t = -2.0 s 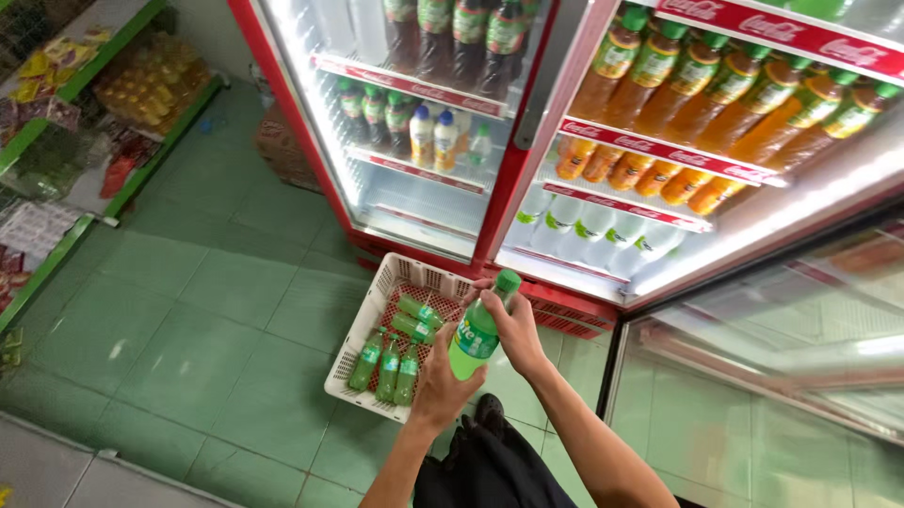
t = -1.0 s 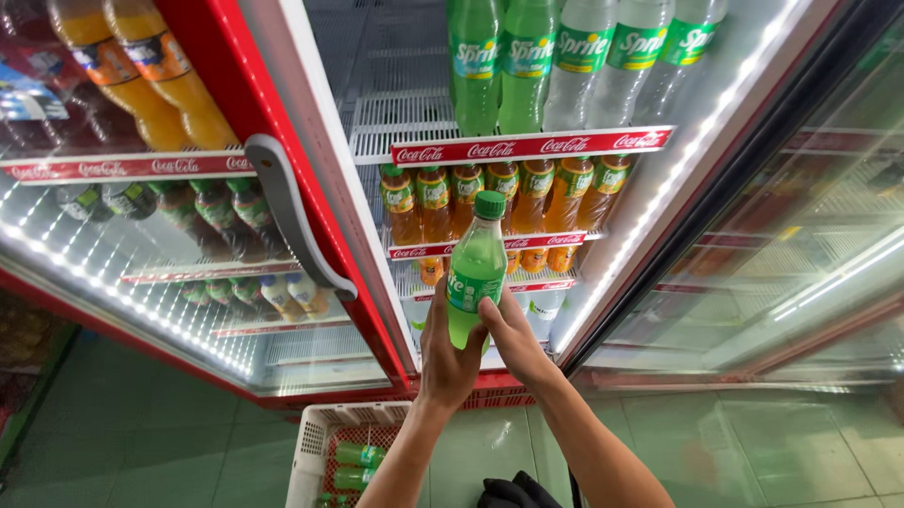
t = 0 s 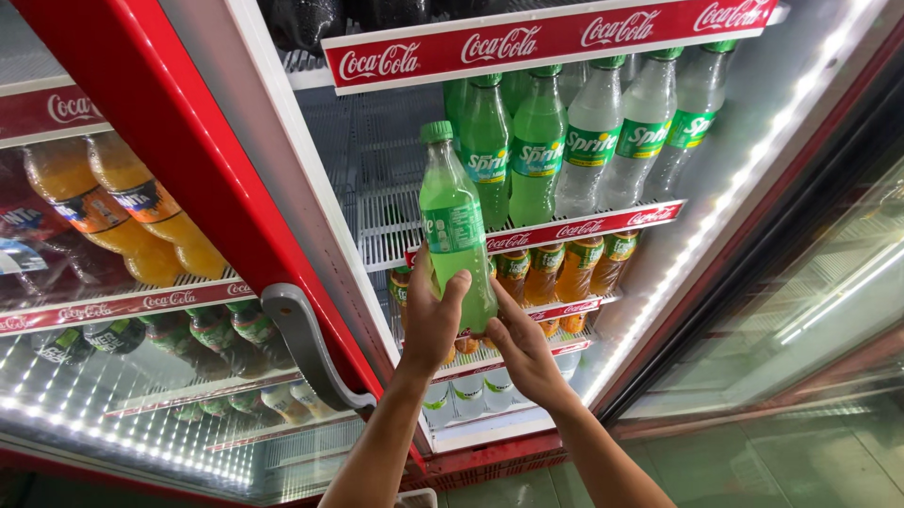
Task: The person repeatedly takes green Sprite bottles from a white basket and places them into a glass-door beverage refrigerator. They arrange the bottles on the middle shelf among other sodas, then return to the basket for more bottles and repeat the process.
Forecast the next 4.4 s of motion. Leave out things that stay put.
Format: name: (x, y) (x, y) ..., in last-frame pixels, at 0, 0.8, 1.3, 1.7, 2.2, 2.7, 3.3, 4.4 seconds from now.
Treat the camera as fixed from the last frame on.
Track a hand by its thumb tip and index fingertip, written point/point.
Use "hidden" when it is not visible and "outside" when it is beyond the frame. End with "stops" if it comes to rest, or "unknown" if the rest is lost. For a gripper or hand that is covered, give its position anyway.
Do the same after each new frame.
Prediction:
green Sprite bottle: (456, 236) (430, 116) (433, 132) (440, 136) (440, 133) (441, 134) (436, 125) hidden
left hand: (464, 271)/(457, 239) (447, 138)/(409, 105) (445, 149)/(409, 116) (452, 149)/(415, 117) (454, 152)/(420, 123) (453, 154)/(425, 125) (446, 143)/(411, 127) (403, 458)/(403, 442)
right hand: (488, 322)/(488, 276) (523, 245)/(509, 242) (528, 258)/(516, 259) (525, 265)/(514, 266) (520, 266)/(509, 268) (523, 271)/(512, 272) (531, 276)/(520, 276) (600, 409)/(585, 404)

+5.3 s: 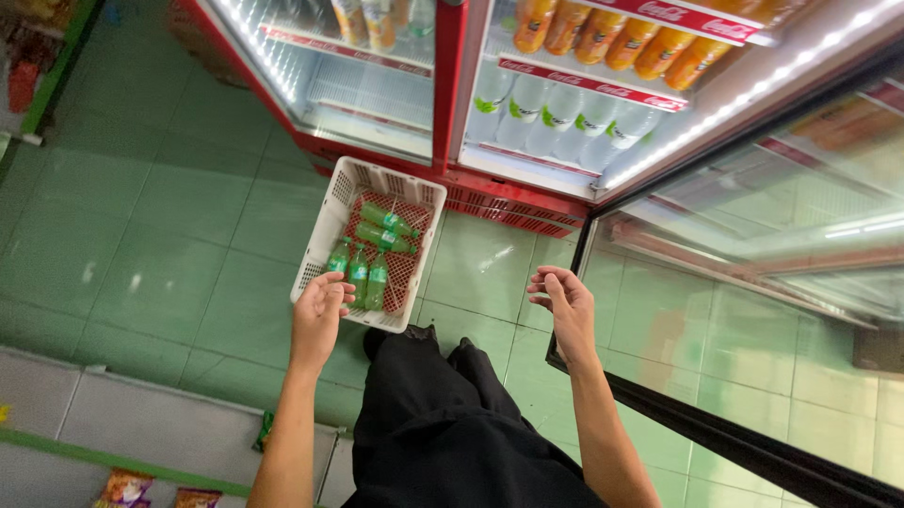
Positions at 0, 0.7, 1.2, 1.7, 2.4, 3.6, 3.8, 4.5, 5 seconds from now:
green Sprite bottle: (376, 281) (376, 281) (376, 281) (384, 247) (389, 223) (589, 63) outside outside outside
left hand: (338, 288)/(344, 276) (315, 301)/(313, 300) (378, 284)/(377, 281) (378, 289)/(376, 286) (380, 265)/(379, 260) (512, 174)/(513, 155) (534, 109)/(533, 92) outside outside
right hand: (550, 275)/(538, 271) (403, 258)/(406, 259) (402, 287)/(423, 280) (400, 286)/(419, 278) (416, 264)/(425, 258) (526, 149)/(536, 114) (544, 83)/(547, 53) outside outside

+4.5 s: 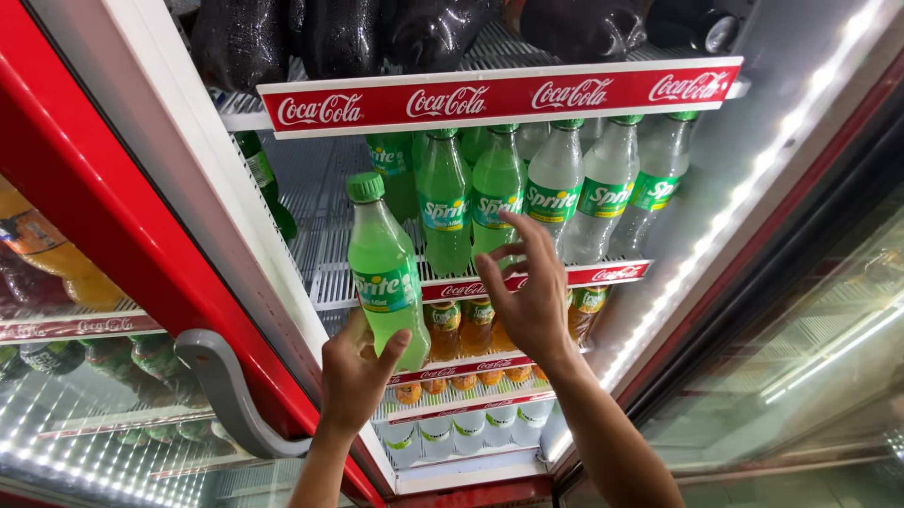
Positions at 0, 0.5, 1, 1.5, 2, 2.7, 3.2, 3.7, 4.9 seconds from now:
green Sprite bottle: (386, 278) (383, 206) (382, 195) (389, 191) (392, 189) (389, 178) (389, 185) (406, 179) (377, 165)
left hand: (407, 332)/(401, 310) (410, 259)/(387, 245) (412, 242)/(385, 230) (415, 241)/(387, 217) (419, 242)/(388, 215) (420, 225)/(386, 200) (410, 221)/(379, 197) (423, 212)/(398, 198) (390, 301)/(375, 278)
right hand: (474, 260)/(499, 212) (482, 175)/(522, 128) (480, 173)/(513, 128) (416, 204)/(420, 149) (400, 204)/(403, 153) (392, 196)/(405, 133) (407, 213)/(422, 153) (469, 254)/(477, 216) (479, 350)/(492, 322)

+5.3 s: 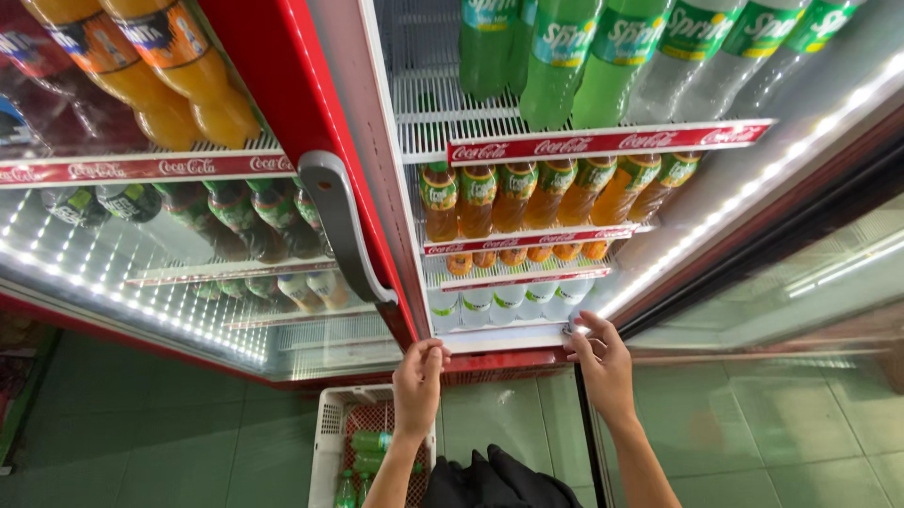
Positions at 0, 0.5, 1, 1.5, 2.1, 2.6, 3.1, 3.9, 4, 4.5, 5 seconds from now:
green Sprite bottle: (364, 491) (364, 491) (364, 491) (364, 491) (364, 491) (364, 491) (404, 492) outside outside outside outside
left hand: (437, 350)/(443, 343) (442, 497)/(450, 488) outside outside outside outside outside outside outside outside outside
right hand: (577, 337)/(582, 315) (646, 477)/(643, 453) outside outside outside outside outside outside outside outside outside

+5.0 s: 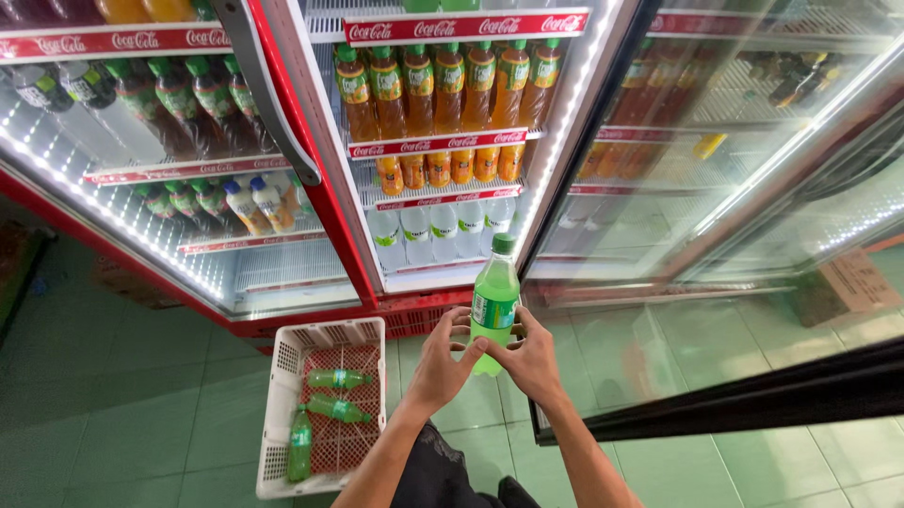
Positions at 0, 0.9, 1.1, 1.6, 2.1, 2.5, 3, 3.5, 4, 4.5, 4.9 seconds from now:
green Sprite bottle: (493, 306) outside outside outside outside outside outside outside outside outside hidden
left hand: (485, 340)/(469, 309) (382, 58)/(366, 30) (386, 11)/(375, 1) outside outside outside outside outside (395, 56)/(387, 40) (344, 230)/(334, 225) (382, 375)/(368, 378)
right hand: (480, 338)/(496, 308) (376, 100)/(399, 54) (391, 86)/(406, 52) (445, 92)/(446, 77) (451, 105)/(451, 94) (448, 115)/(448, 105) (447, 131)/(446, 122) (447, 136)/(447, 127) (443, 132)/(444, 121) (436, 162)/(429, 155) (413, 220)/(404, 218)

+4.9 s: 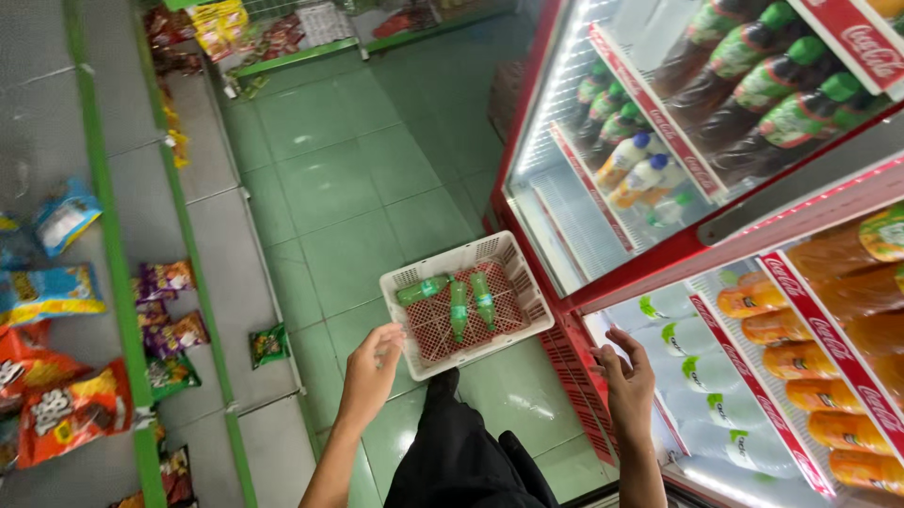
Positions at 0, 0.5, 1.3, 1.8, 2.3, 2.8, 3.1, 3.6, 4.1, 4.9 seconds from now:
green Sprite bottle: (459, 309) (459, 309) (459, 309) (459, 309) (459, 309) (448, 316) (446, 316) (412, 338) (395, 338) (446, 427)
left hand: (399, 341)/(399, 326) (335, 347)/(338, 336) (288, 321)/(296, 318) (335, 304)/(337, 302) (390, 293)/(391, 294) (408, 292)/(410, 293) (404, 291)/(405, 293) (408, 283)/(410, 285) (383, 325)/(416, 318) (396, 418)/(445, 402)
right hand: (607, 347)/(611, 332) (506, 328)/(511, 312) (429, 334)/(442, 325) (444, 338)/(456, 338) (439, 331)/(448, 332) (435, 320)/(458, 322) (434, 318)/(450, 325) (404, 336)/(415, 352) (385, 344)/(410, 344) (392, 470)/outside

